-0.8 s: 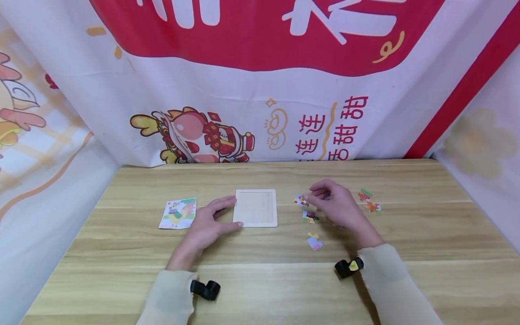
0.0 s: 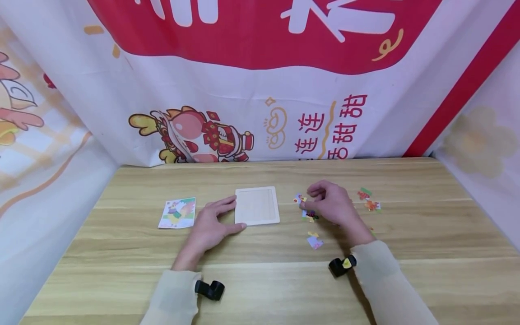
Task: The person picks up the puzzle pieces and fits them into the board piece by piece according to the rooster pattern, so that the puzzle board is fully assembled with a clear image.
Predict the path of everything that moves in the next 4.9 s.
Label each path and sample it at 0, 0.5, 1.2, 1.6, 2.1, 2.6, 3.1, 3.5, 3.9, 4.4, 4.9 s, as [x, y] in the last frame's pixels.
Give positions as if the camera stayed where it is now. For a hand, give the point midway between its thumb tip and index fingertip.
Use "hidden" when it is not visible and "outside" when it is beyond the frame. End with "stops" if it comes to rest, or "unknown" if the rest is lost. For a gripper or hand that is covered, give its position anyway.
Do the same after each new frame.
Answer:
rooster head puzzle piece: [300, 200] [300, 200] [300, 197] [301, 197] [301, 197] [299, 198] [283, 194] [270, 195] [266, 195] [261, 195] [255, 196]
right hand: [301, 197] [300, 197] [298, 198] [299, 199] [300, 197] [300, 196] [284, 195] [270, 196] [266, 195] [261, 196] [254, 197]

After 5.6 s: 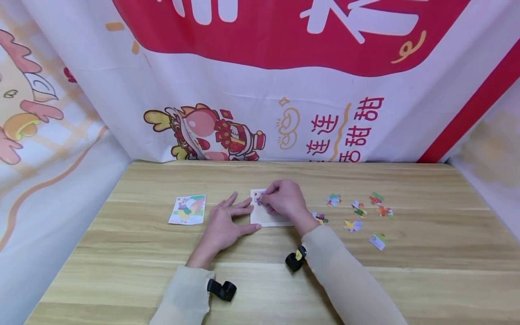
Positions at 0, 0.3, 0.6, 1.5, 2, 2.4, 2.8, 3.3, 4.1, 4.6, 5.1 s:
right hand: [258, 198] [258, 197] [259, 195] [260, 195] [262, 194] [261, 192] [261, 193] [261, 194] [299, 193] [333, 189] [358, 186]

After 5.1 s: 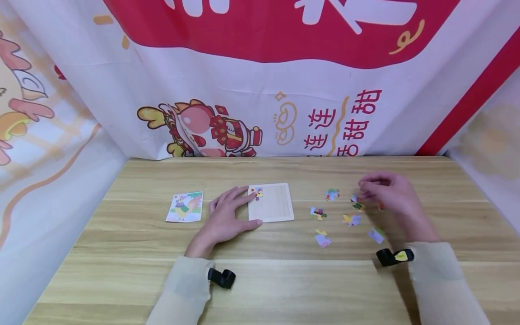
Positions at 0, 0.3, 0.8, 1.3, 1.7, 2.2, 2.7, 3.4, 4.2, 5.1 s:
blue and green puzzle piece: [332, 194] [332, 194] [332, 194] [331, 194] [333, 193] [332, 195] [331, 195] [325, 191] [284, 191] [267, 190]
right hand: [356, 181] [365, 185] [342, 188] [329, 188] [329, 193] [331, 196] [331, 193] [327, 185] [288, 187] [271, 186]

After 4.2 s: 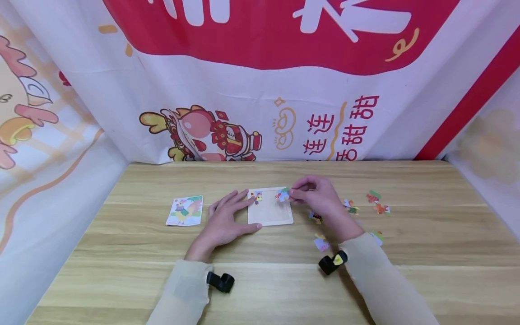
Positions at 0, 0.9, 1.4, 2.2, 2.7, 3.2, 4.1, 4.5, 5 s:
blue and green puzzle piece: [283, 195] [266, 194] stops
right hand: [287, 190] [270, 190] [269, 191] [269, 193] [269, 193] [268, 195] [269, 193] [281, 192] [308, 195]

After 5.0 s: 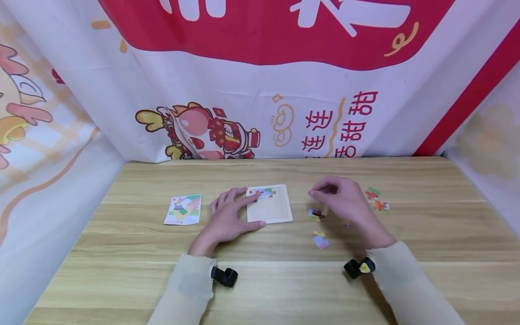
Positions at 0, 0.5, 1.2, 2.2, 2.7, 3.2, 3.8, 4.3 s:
green and orange puzzle piece: [373, 192] [373, 192] [373, 192] [373, 193] [371, 191] [370, 192] [361, 191] [334, 188]
right hand: [307, 192] [342, 191] [374, 185] [372, 193] [369, 191] [368, 189] [360, 186] [331, 183]

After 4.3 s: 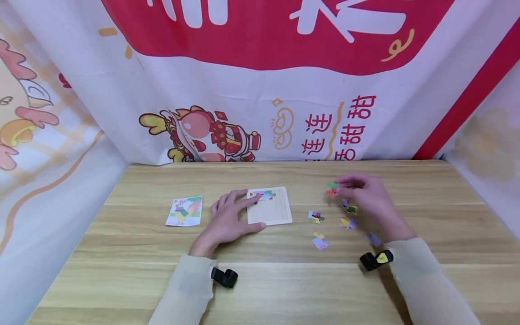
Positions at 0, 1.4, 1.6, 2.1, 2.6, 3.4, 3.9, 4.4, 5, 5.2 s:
green and orange puzzle piece: [333, 190] [279, 194] stops
left hand: [258, 209] [258, 209] [258, 209] [258, 209] [266, 207] [272, 208] [271, 209] [258, 207] [252, 209] [253, 208]
right hand: [331, 185] [278, 188] [278, 188] [274, 189] stops

